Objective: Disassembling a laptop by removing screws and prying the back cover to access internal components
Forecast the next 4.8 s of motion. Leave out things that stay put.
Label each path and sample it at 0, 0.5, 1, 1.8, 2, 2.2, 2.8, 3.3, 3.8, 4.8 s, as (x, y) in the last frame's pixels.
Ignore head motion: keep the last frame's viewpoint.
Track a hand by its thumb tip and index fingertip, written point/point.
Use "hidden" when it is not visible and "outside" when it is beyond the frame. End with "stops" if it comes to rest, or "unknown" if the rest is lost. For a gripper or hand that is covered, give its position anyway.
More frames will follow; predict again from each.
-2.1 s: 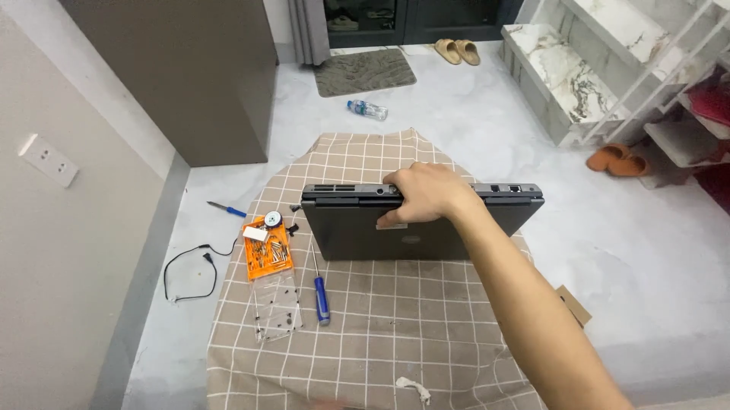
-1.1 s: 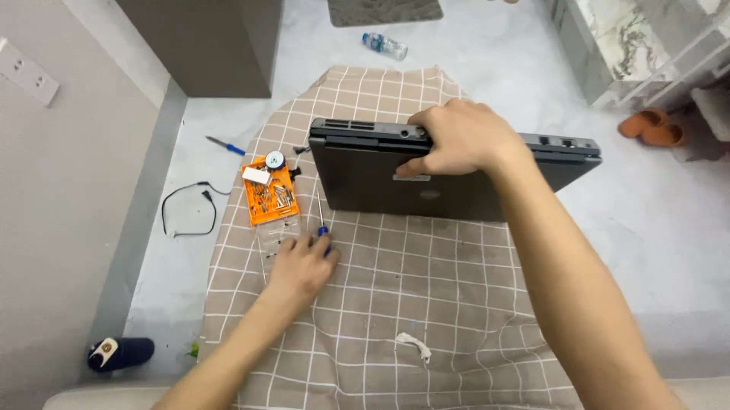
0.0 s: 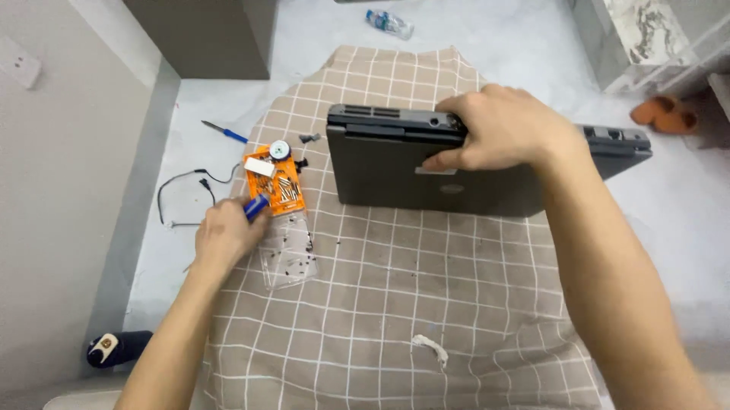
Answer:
large screwdriver with blue and grey handle: (240, 221) (256, 196) (337, 271) (401, 313) (400, 317) (414, 316) (423, 311) (221, 205) (227, 214) (224, 223)
left hand: (267, 216)/(251, 204) (269, 195)/(261, 193) (342, 258)/(343, 248) (393, 306)/(424, 284) (400, 315)/(425, 287) (421, 317)/(437, 284) (426, 302)/(443, 281) (223, 175)/(236, 196) (242, 183)/(247, 200) (256, 190)/(259, 203)
right hand: (433, 172)/(440, 133) (423, 171)/(462, 144) (431, 166)/(464, 140) (432, 164)/(464, 134) (431, 163)/(472, 136) (432, 164)/(465, 136) (428, 163)/(465, 138) (426, 163)/(459, 140) (425, 177)/(463, 147) (427, 175)/(418, 130)

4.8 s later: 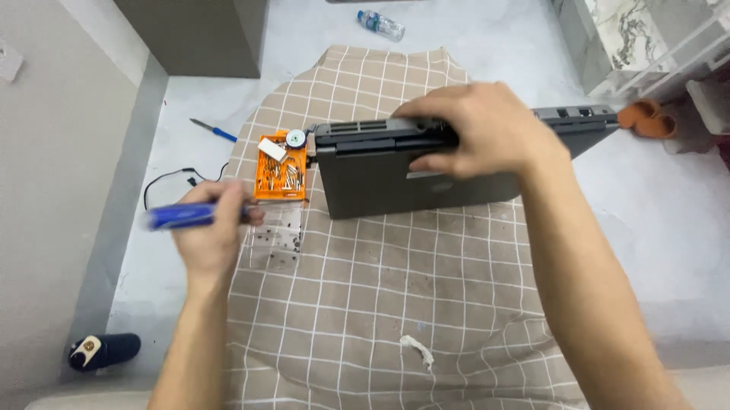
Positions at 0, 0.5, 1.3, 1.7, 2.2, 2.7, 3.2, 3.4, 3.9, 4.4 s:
large screwdriver with blue and grey handle: (213, 213) (205, 225) (300, 178) (271, 181) (208, 218) (235, 212) (223, 236) (264, 206) (298, 184) (296, 184)
left hand: (246, 183)/(249, 197) (187, 177)/(222, 211) (312, 138)/(320, 160) (275, 139)/(283, 159) (223, 187)/(230, 207) (259, 189)/(257, 216) (220, 193)/(245, 219) (256, 161)/(281, 186) (293, 141)/(311, 168) (301, 139)/(317, 168)
right hand: (415, 170)/(407, 127) (397, 178)/(388, 152) (427, 188)/(420, 165) (426, 182)/(422, 167) (409, 190)/(396, 157) (404, 188)/(391, 159) (412, 200)/(397, 163) (421, 210)/(405, 168) (429, 185)/(425, 172) (432, 172)/(427, 173)

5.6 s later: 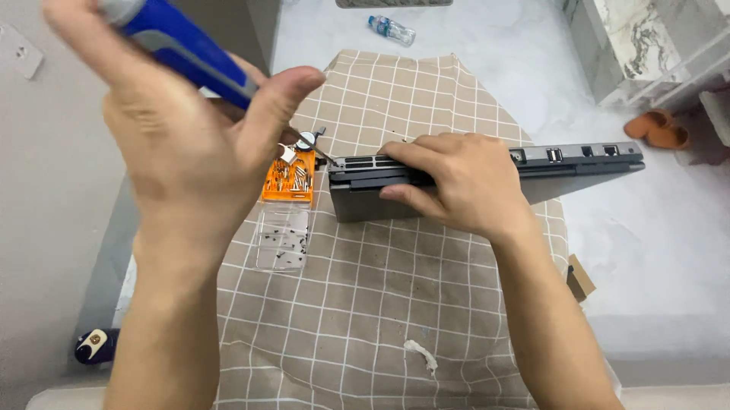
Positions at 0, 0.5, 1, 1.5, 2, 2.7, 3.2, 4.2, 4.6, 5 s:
large screwdriver with blue and grey handle: (222, 77) (258, 57) (284, 65) (300, 71) (315, 65) (320, 78) (327, 68) (326, 48) (315, 44) (341, 44)
left hand: (306, 49)/outside (346, 45)/outside (358, 60)/outside (367, 70)/outside (370, 71)/outside (305, 20)/outside (329, 20)/outside outside outside (378, 16)/outside
right hand: (381, 190)/(382, 149) (340, 186)/(354, 147) (339, 187)/(356, 156) (339, 185)/(356, 154) (339, 183)/(356, 150) (337, 180)/(355, 148) (338, 180)/(356, 147) (338, 163)/(362, 133) stops

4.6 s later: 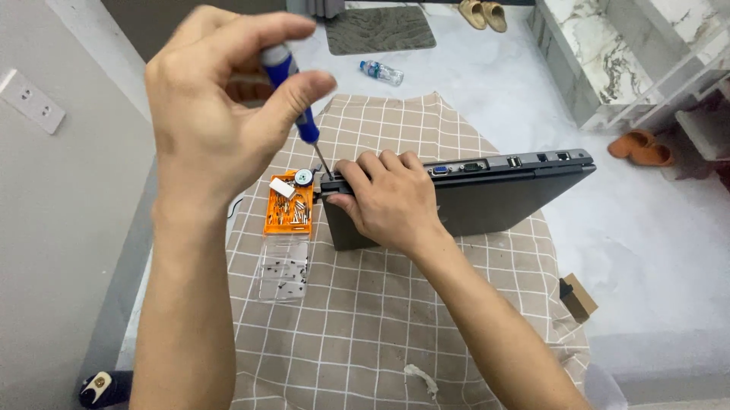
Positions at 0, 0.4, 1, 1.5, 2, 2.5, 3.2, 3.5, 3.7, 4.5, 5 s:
large screwdriver with blue and grey handle: (298, 109) (317, 108) (310, 103) (307, 102) (295, 102) (302, 108) (307, 104) (311, 110) (297, 108) (308, 112) (313, 124)
left hand: (320, 69)/(307, 22) (343, 87)/(337, 17) (327, 73)/(320, 7) (322, 77)/(319, 6) (298, 79)/(311, 17) (310, 85)/(325, 28) (329, 95)/(341, 14) (334, 108)/(356, 37) (332, 102)/(320, 20) (334, 99)/(301, 21) (316, 47)/(312, 64)

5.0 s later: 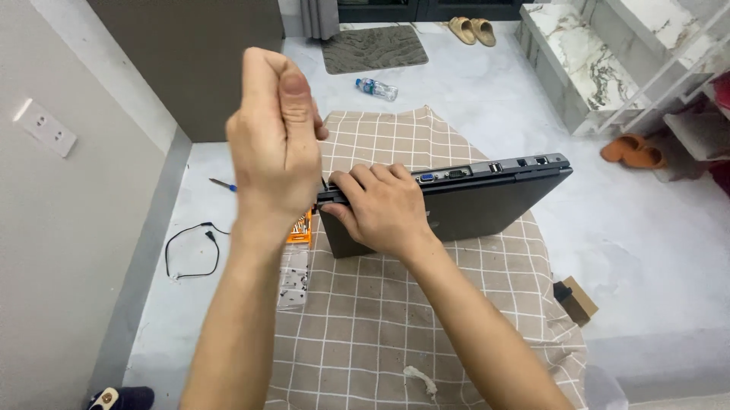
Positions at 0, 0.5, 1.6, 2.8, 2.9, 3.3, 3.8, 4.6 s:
dark grey laptop: (438, 206) (437, 209) (437, 214) (422, 185) (422, 183) (421, 185) (423, 189) (427, 188)
large screwdriver with blue and grey handle: (303, 139) (298, 129) (313, 173) (298, 121) (302, 118) (306, 116) (311, 124) (317, 119)
left hand: (303, 77)/(301, 90) (288, 51)/(296, 74) (288, 125)/(303, 119) (277, 77)/(280, 73) (278, 72)/(286, 68) (283, 70)/(300, 68) (305, 88)/(315, 62) (320, 90)/(311, 74)
right hand: (324, 202)/(339, 180) (321, 206)/(340, 184) (326, 233)/(360, 201) (322, 209)/(339, 180) (324, 201)/(336, 175) stops

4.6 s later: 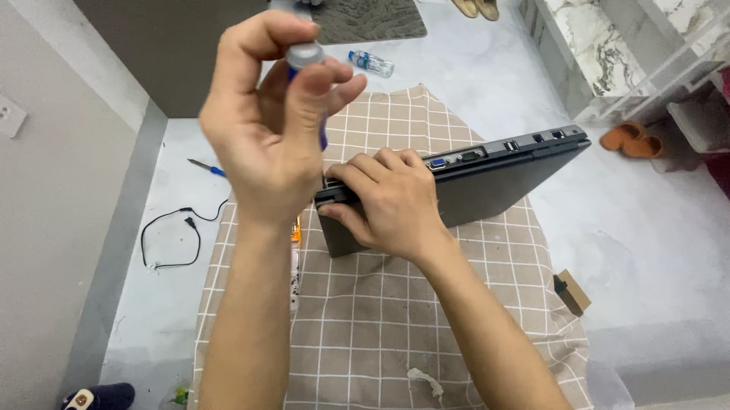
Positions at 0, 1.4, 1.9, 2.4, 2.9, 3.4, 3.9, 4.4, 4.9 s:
dark grey laptop: (445, 191) (466, 211) (501, 260) (428, 237) (442, 196) (461, 210) (430, 224) stops
large screwdriver with blue and grey handle: (315, 108) (195, 175) (351, 292) (327, 281) (309, 242) (334, 229) (333, 214) (352, 235) (354, 238)
left hand: (321, 65)/(305, 39) (134, 148)/(159, 108) (358, 285)/(377, 277) (364, 296)/(360, 272) (321, 224)/(331, 222) (390, 231)/(367, 220) (363, 231)/(339, 233) (366, 252)/(353, 226) (369, 254)/(352, 219)
right hand: (318, 204)/(335, 173) (419, 232)/(468, 189) (597, 275)/(554, 234) (512, 198)/(502, 186) (495, 219)/(490, 209) (632, 249)/(576, 208) (506, 230)/(515, 236) (498, 225)/(509, 231) (499, 295)/(496, 282)

